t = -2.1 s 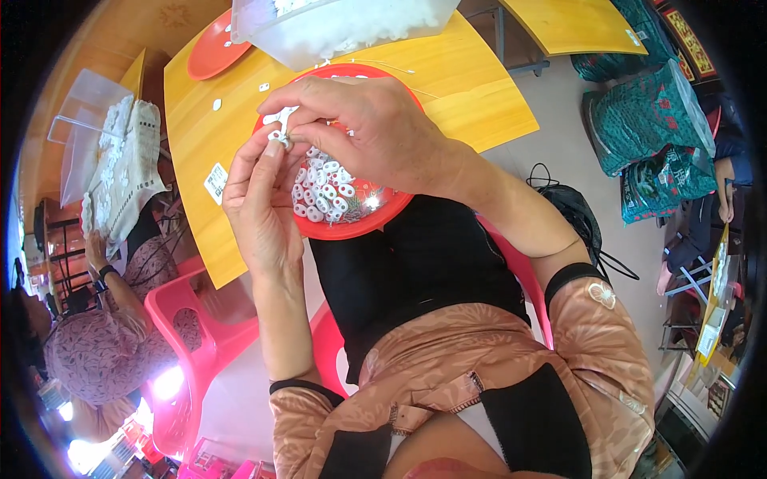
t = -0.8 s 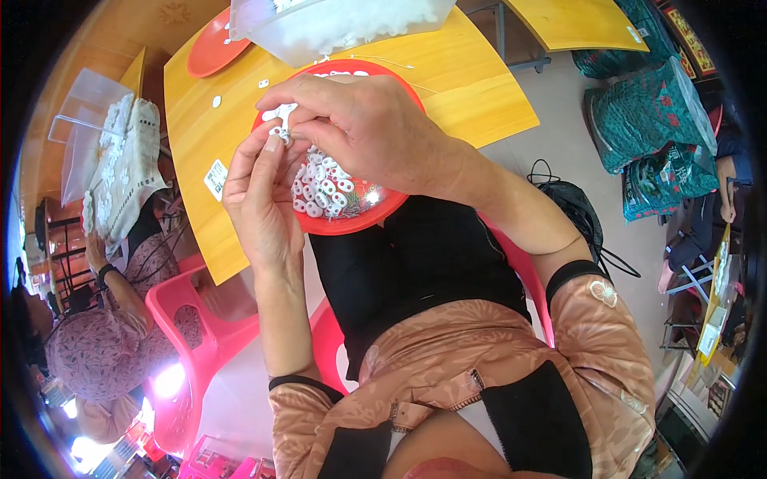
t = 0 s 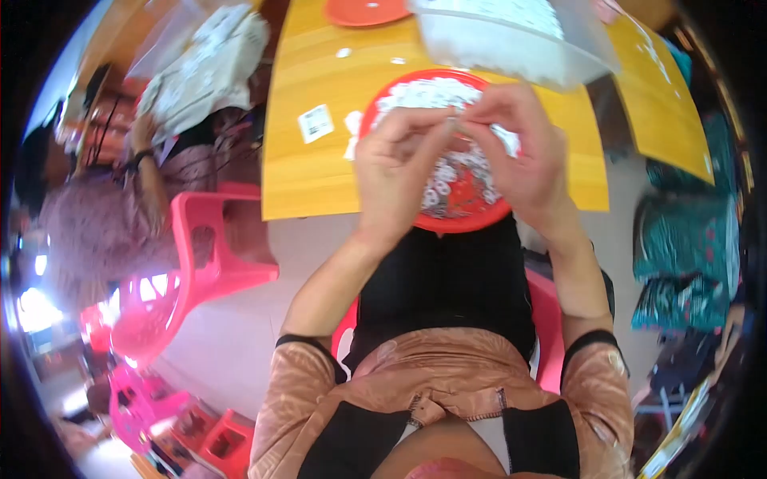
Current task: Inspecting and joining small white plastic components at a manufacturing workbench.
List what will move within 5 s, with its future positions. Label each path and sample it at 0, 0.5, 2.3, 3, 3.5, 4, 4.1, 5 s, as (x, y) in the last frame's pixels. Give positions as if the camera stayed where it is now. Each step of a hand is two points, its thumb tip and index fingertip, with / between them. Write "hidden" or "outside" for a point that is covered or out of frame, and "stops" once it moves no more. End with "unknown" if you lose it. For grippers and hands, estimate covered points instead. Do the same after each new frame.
small white plastic two-hole insert: (453, 122) (395, 130) (437, 103) (481, 118) (492, 123) (488, 122) (488, 123) (509, 142)
white oval plastic housing: hidden hidden hidden (504, 117) (516, 119) (511, 121) (511, 122) (528, 140)
left hand: (447, 137)/(450, 124) (396, 146)/(400, 132) (430, 118)/(430, 102) (471, 132)/(474, 119) (484, 138)/(485, 123) (479, 138)/(479, 122) (480, 139)/(479, 123) (513, 161)/(515, 128)
right hand: (474, 133)/(481, 113) (422, 140)/(420, 133) (483, 152)/(487, 145) (515, 138)/(505, 127) (524, 137)/(510, 135) (523, 138)/(508, 138) (521, 141)/(508, 137) (536, 156)/(526, 164)

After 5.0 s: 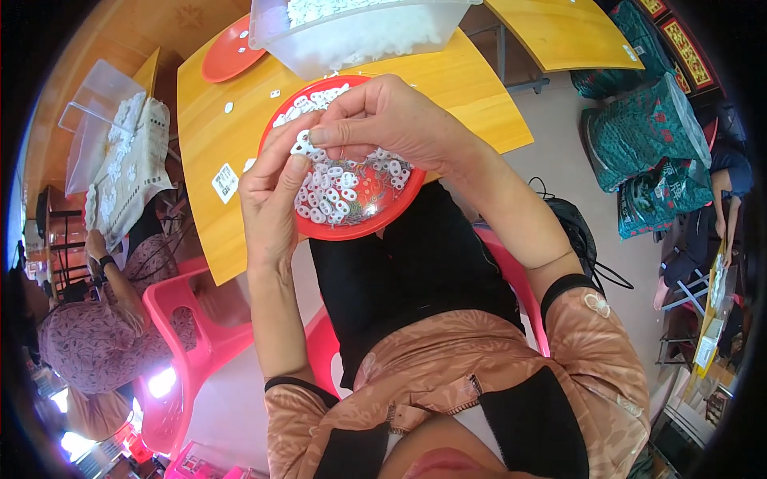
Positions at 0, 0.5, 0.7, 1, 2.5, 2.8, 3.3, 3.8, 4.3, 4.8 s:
white oval plastic housing: (306, 139) (315, 135) (310, 137) (301, 134) (297, 139) (339, 182) hidden hidden hidden hidden
left hand: (308, 164)/(306, 132) (315, 159)/(313, 132) (305, 158)/(309, 132) (284, 155)/(293, 131) (281, 160)/(295, 130) (220, 163)/(239, 135) outside/(148, 460) unknown
right hand: (316, 150)/(321, 159) (325, 148)/(334, 157) (324, 145)/(331, 161) (313, 166)/(322, 162) (306, 174)/(308, 149) (349, 199)/(367, 192) (346, 125)/(361, 128) (404, 155)/(419, 151) (425, 165)/(443, 160) (403, 98)/(405, 97)

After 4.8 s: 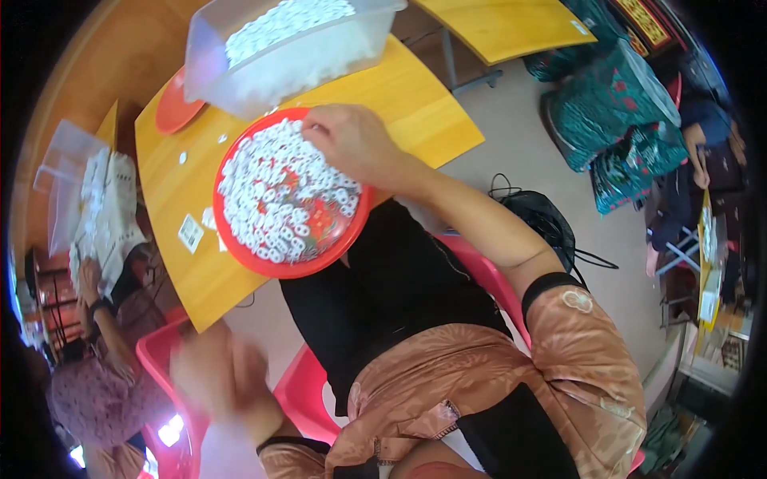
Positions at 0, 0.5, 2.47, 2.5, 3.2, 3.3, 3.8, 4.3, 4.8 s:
left hand: (228, 337)/(214, 337) (262, 231)/(261, 226) (164, 237)/(168, 229) (165, 237)/(167, 229) (182, 226)/(180, 219) (180, 227)/(179, 220) (190, 232)/(193, 225) (201, 232)/(210, 225) (217, 227)/(221, 212)
right hand: (312, 142)/(317, 138) (281, 193)/(287, 188) (172, 229)/(176, 222) (175, 228)/(182, 221) (187, 216)/(194, 210) (187, 213)/(194, 220) (195, 229)/(202, 239) (206, 221)/(213, 227) (226, 208)/(240, 215)

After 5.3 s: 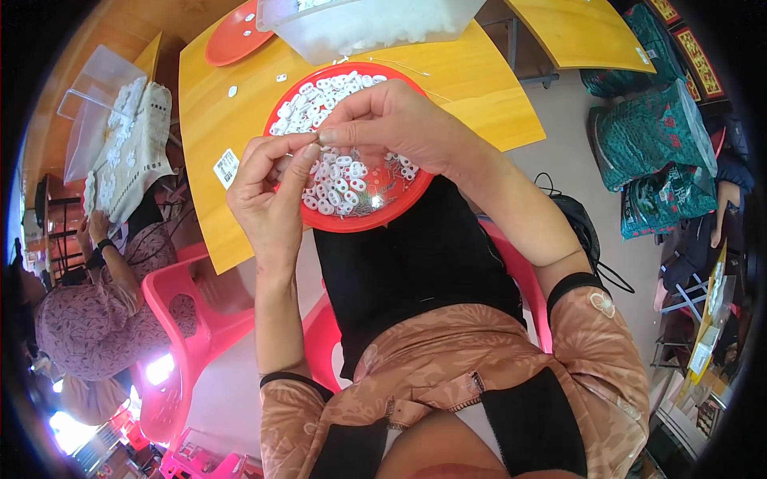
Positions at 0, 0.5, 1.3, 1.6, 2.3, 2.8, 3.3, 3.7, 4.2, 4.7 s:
small white plastic two-hole insert: hidden hidden hidden hidden outside outside (324, 465) (316, 456) (321, 449) (304, 423)
left hand: (313, 160)/(309, 152) (347, 166)/(339, 158) (362, 153)/(362, 147) (330, 180)/(322, 175) outside/(254, 477) outside (331, 469)/(308, 463) (325, 459)/(293, 452) (328, 455)/(320, 449) (316, 431)/(308, 423)
right hand: (326, 148)/(323, 153) (353, 109)/(351, 110) (369, 125)/(359, 125) (309, 201)/(305, 195) outside outside/(342, 478) (348, 468)/(340, 459) (342, 461)/(339, 455) (345, 462)/(342, 455) (327, 320)/(327, 297)

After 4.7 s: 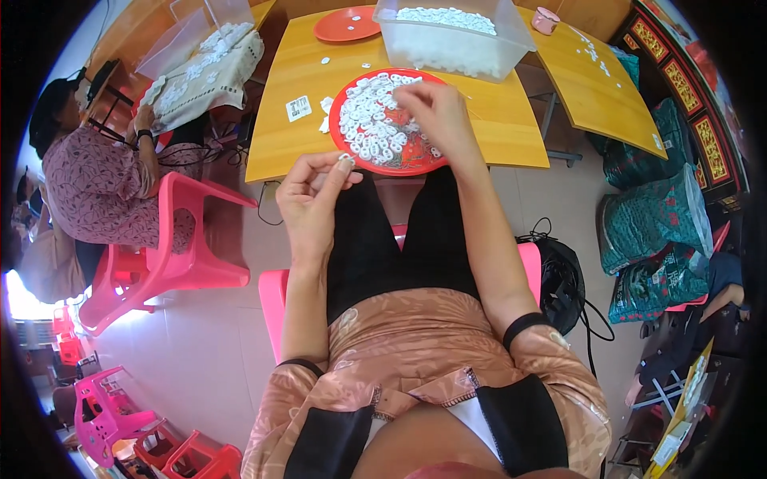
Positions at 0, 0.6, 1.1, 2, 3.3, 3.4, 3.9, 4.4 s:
small white plastic two-hole insert: (346, 159) (332, 158) (350, 155) (320, 159) (339, 170) (341, 170) (327, 163) (325, 163)
white oval plastic housing: hidden hidden hidden (344, 128) hidden hidden (345, 133) (335, 144)
left hand: (348, 174)/(347, 166) (332, 171)/(330, 164) (348, 169)/(347, 160) (315, 173)/(320, 165) (329, 187)/(325, 174) (332, 186)/(329, 173) (322, 179)/(322, 169) (322, 177)/(319, 170)
right hand: (401, 109)/(401, 109) (411, 109)/(411, 109) (418, 122)/(420, 119) (352, 135)/(341, 133) (349, 147)/(337, 142) (350, 147)/(339, 140) (355, 142)/(340, 136) (351, 148)/(334, 141)

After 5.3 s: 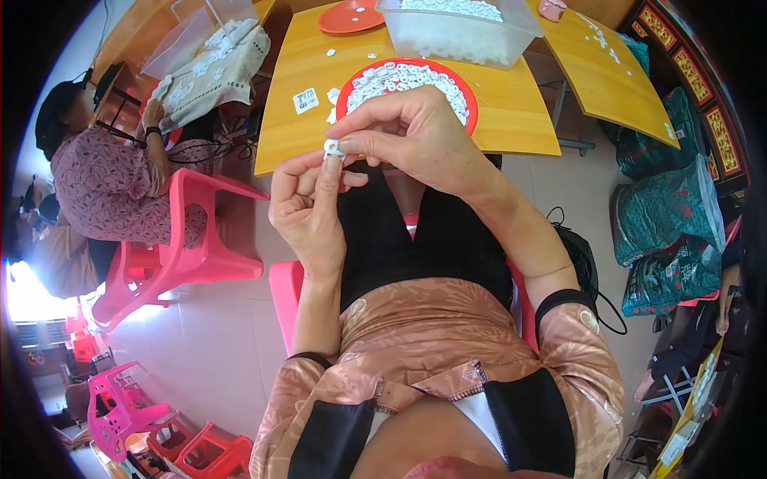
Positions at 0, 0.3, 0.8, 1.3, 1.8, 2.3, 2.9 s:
small white plastic two-hole insert: (333, 157) (334, 166) (326, 160) (281, 170) (265, 194) (284, 204) (332, 190)
white oval plastic housing: (333, 147) (336, 152) (327, 150) (282, 165) (265, 189) (283, 198) (332, 184)
left hand: (335, 168)/(330, 164) (337, 173)/(332, 139) (324, 169)/(326, 138) (284, 183)/(293, 155) (258, 211)/(265, 176) (276, 220)/(286, 182) (312, 206)/(333, 165)
right hand: (349, 152)/(338, 141) (349, 160)/(364, 142) (344, 155)/(351, 162) (289, 190)/(303, 200) (285, 212)/(283, 197) (290, 223)/(304, 209) (344, 208)/(342, 172)

